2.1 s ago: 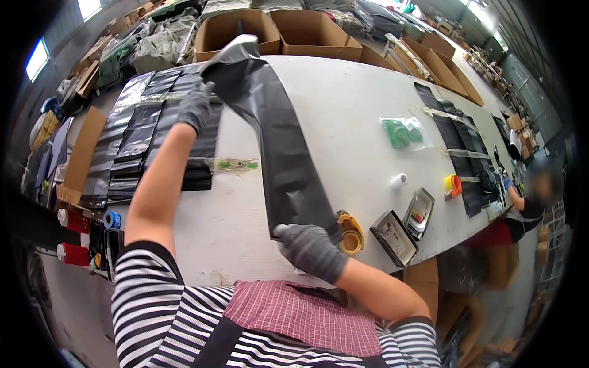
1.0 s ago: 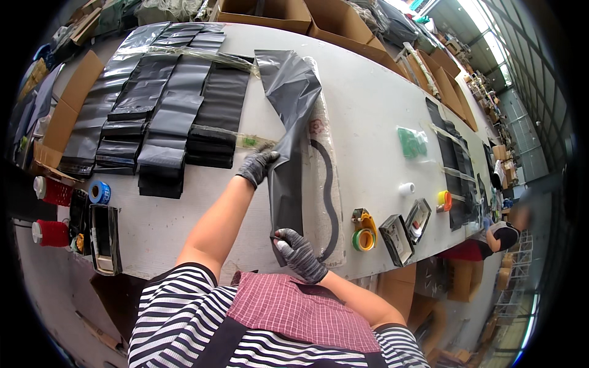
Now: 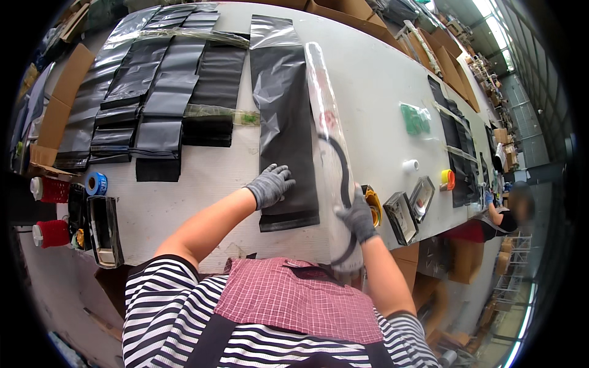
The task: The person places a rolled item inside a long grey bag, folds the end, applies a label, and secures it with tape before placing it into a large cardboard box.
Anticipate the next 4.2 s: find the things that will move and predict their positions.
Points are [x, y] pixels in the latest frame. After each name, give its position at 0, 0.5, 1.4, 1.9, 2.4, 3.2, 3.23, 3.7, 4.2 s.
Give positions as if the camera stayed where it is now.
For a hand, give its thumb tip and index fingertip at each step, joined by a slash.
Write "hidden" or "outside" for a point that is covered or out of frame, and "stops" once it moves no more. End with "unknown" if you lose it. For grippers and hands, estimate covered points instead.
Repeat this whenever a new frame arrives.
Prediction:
long grey plastic bag: [284, 120] [284, 126] [322, 122] [333, 141] [351, 139] [349, 108] [349, 103] [322, 73] [310, 128]
plastic-wrapped rolled mat bundle: [333, 152] [334, 183] [336, 266] [339, 276] [358, 283] [359, 239] [356, 228] [315, 194] [311, 255]
left hand: [283, 202]/[293, 184] [287, 224]/[288, 207] [291, 208]/[290, 204] [295, 203]/[294, 201] [295, 211]/[288, 204] [320, 174]/[314, 172] [317, 160]/[311, 159] [290, 124]/[289, 118] [295, 235]/[299, 230]
right hand: [337, 211]/[358, 185] [324, 202]/[353, 176] [342, 300]/[350, 271] [348, 306]/[356, 280] [371, 305]/[356, 288] [344, 229]/[360, 200] [340, 214]/[359, 187] [323, 127]/[334, 128] [325, 231]/[325, 225]

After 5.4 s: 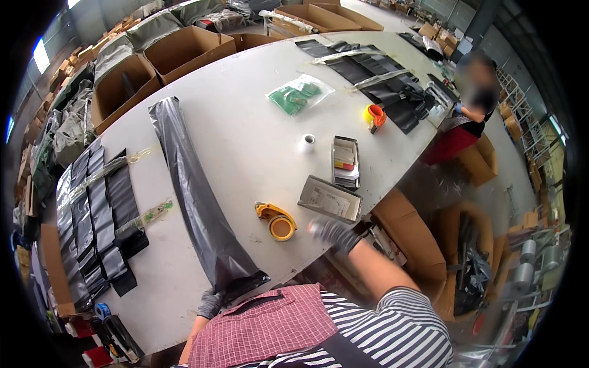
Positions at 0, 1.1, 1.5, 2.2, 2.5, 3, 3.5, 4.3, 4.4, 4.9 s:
long grey plastic bag: [194, 193] [197, 200] [201, 204] [198, 210] [196, 211] [198, 209] [197, 212] [193, 216] [193, 216] [194, 209]
small white paper card: hidden [333, 152] [257, 288] hidden hidden hidden hidden hidden hidden hidden
left hand: [223, 290]/[225, 289] [227, 293]/[226, 291] [226, 287]/[215, 279] [219, 281]/[214, 277] [224, 279]/[227, 280] [227, 280]/[230, 282] [225, 286]/[228, 287] [225, 291]/[230, 291] [226, 291]/[230, 292] [221, 292]/[223, 294]
right hand: [312, 230]/[312, 231] [343, 156]/[341, 154] [266, 285]/[266, 286] [241, 281]/[239, 275] [233, 293]/[229, 287] [258, 296]/[257, 294] [327, 287]/[327, 283] [233, 297]/[233, 293] [234, 296]/[235, 293] [355, 268]/[355, 265]

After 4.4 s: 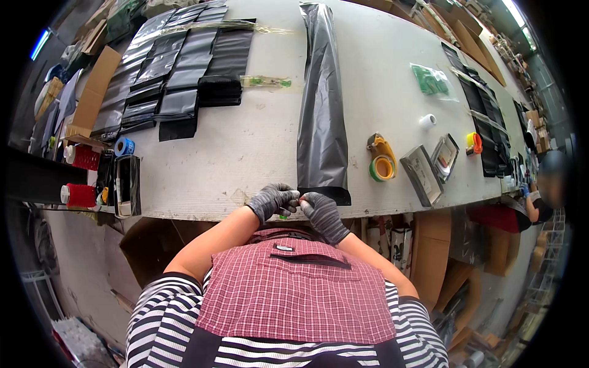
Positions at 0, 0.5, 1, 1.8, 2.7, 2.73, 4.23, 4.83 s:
white printed shipping label: hidden hidden hidden hidden [425, 168] [422, 167] [356, 131] [326, 118]
left hand: [298, 193]/[297, 197] [285, 191]/[284, 195] [293, 174]/[314, 171] [295, 184]/[293, 188] [329, 187]/[336, 167] [331, 188]/[337, 171] [355, 161]/[351, 152] [343, 151]/[335, 125]
right hand: [302, 202]/[303, 199] [396, 248]/[398, 245] [376, 214]/[378, 199] [337, 187]/[337, 194] [420, 179]/[421, 175] [419, 181]/[422, 177] [379, 169]/[370, 170] [377, 171]/[371, 172]

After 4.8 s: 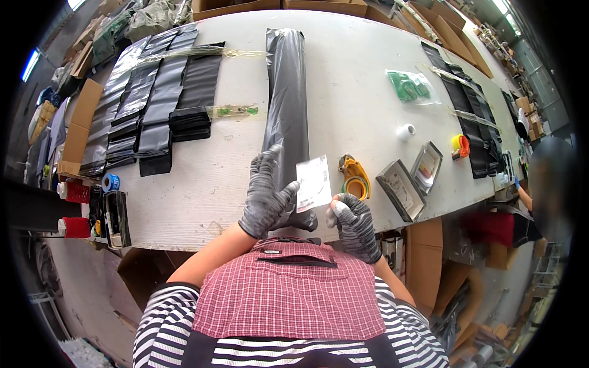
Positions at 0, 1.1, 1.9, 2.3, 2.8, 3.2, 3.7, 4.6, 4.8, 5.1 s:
long grey plastic bag: [287, 120] [287, 120] [280, 116] [287, 124] [287, 124] [287, 124] [288, 124] [263, 112] [258, 111] [255, 112]
white printed shipping label: [274, 158] [292, 109] [284, 112] [284, 112] [284, 112] [284, 112] [287, 110] hidden hidden hidden
white label backing paper: [313, 183] [357, 207] [303, 190] [184, 229] hidden hidden hidden hidden hidden hidden
yellow tape dispenser: [354, 178] [354, 178] [354, 178] [354, 178] [359, 178] [330, 199] [339, 216] [255, 198] [251, 199] [311, 209]
left hand: [300, 185]/[290, 159] [294, 141]/[292, 136] [285, 184]/[280, 160] [187, 231]/[182, 221] [141, 246]/[137, 244] [291, 189]/[305, 213] [290, 208]/[293, 216] [264, 227]/[244, 198] [257, 218]/[239, 197] [245, 211]/[231, 191]
right hand: [336, 204]/[331, 204] [367, 213]/[366, 213] [315, 198]/[314, 197] [358, 186]/[359, 181] [362, 186]/[371, 179] [340, 206]/[345, 182] [342, 233]/[348, 201] [270, 211]/[272, 184] [262, 213]/[262, 185] [318, 222]/[323, 197]

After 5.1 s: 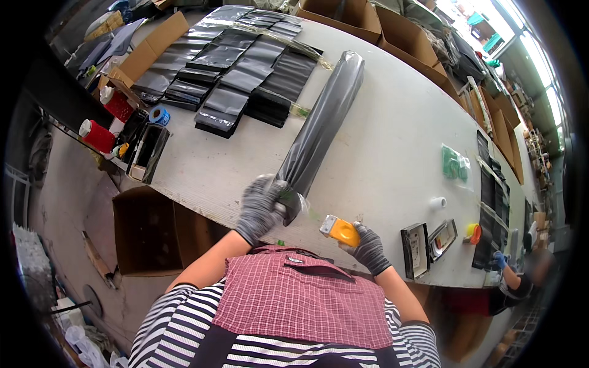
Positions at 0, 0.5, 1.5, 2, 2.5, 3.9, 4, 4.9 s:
long grey plastic bag: [322, 124] [298, 111] [290, 107] [338, 139] [372, 170] hidden hidden hidden
white printed shipping label: hidden hidden [302, 113] [340, 124] [376, 181] hidden hidden hidden
yellow tape dispenser: [341, 231] [292, 194] [343, 205] [370, 214] stops
shallow dark box of shipping labels: [415, 250] [415, 250] [415, 250] [415, 250] [415, 250] [415, 250] [415, 250] [408, 239]
left hand: [282, 208]/[279, 184] [253, 194]/[246, 163] [259, 185]/[238, 147] [328, 192]/[323, 185] [379, 145]/[386, 150] [307, 195]/[313, 180] [306, 195]/[313, 179] [300, 194]/[310, 177]
right hand: [341, 245]/[354, 224] [297, 215]/[304, 182] [342, 203]/[343, 195] [356, 216]/[344, 213] [384, 278]/[375, 273] [372, 255]/[383, 250] [372, 255]/[383, 250] [400, 265]/[408, 267]

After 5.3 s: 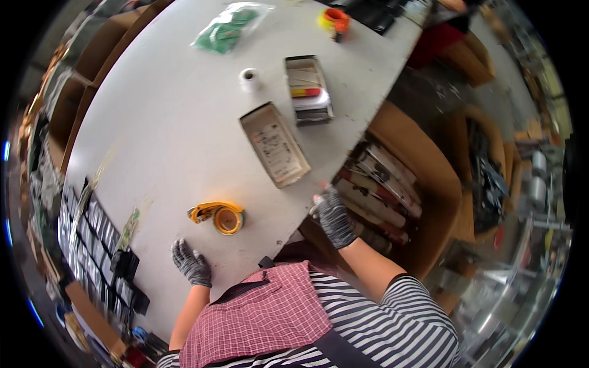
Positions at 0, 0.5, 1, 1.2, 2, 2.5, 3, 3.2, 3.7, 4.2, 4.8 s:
yellow tape dispenser: [219, 216] [207, 198] [187, 184] stops
plastic-wrapped white patterned roll: hidden [389, 182] [389, 182] [389, 182] [389, 182] [382, 181] [385, 181] [382, 206] [407, 224] [110, 316] [144, 256]
left hand: [197, 253]/[183, 241] [224, 212]/[229, 205] [302, 230]/[313, 222] [298, 232]/[307, 224] [283, 242]/[291, 235] [280, 242]/[292, 235] [289, 238]/[297, 229] [295, 233]/[304, 225] [308, 222]/[314, 215] [261, 295]/[218, 252] [198, 260]/[184, 246]
right hand: [315, 200]/[321, 186] [337, 276]/[339, 269] [345, 237]/[346, 236] [343, 216]/[345, 216] [373, 187]/[364, 186] [380, 179]/[372, 179] [384, 188]/[377, 185] [381, 216]/[371, 209] [404, 221]/[394, 215] [231, 279]/[242, 248] [229, 232]/[232, 211]

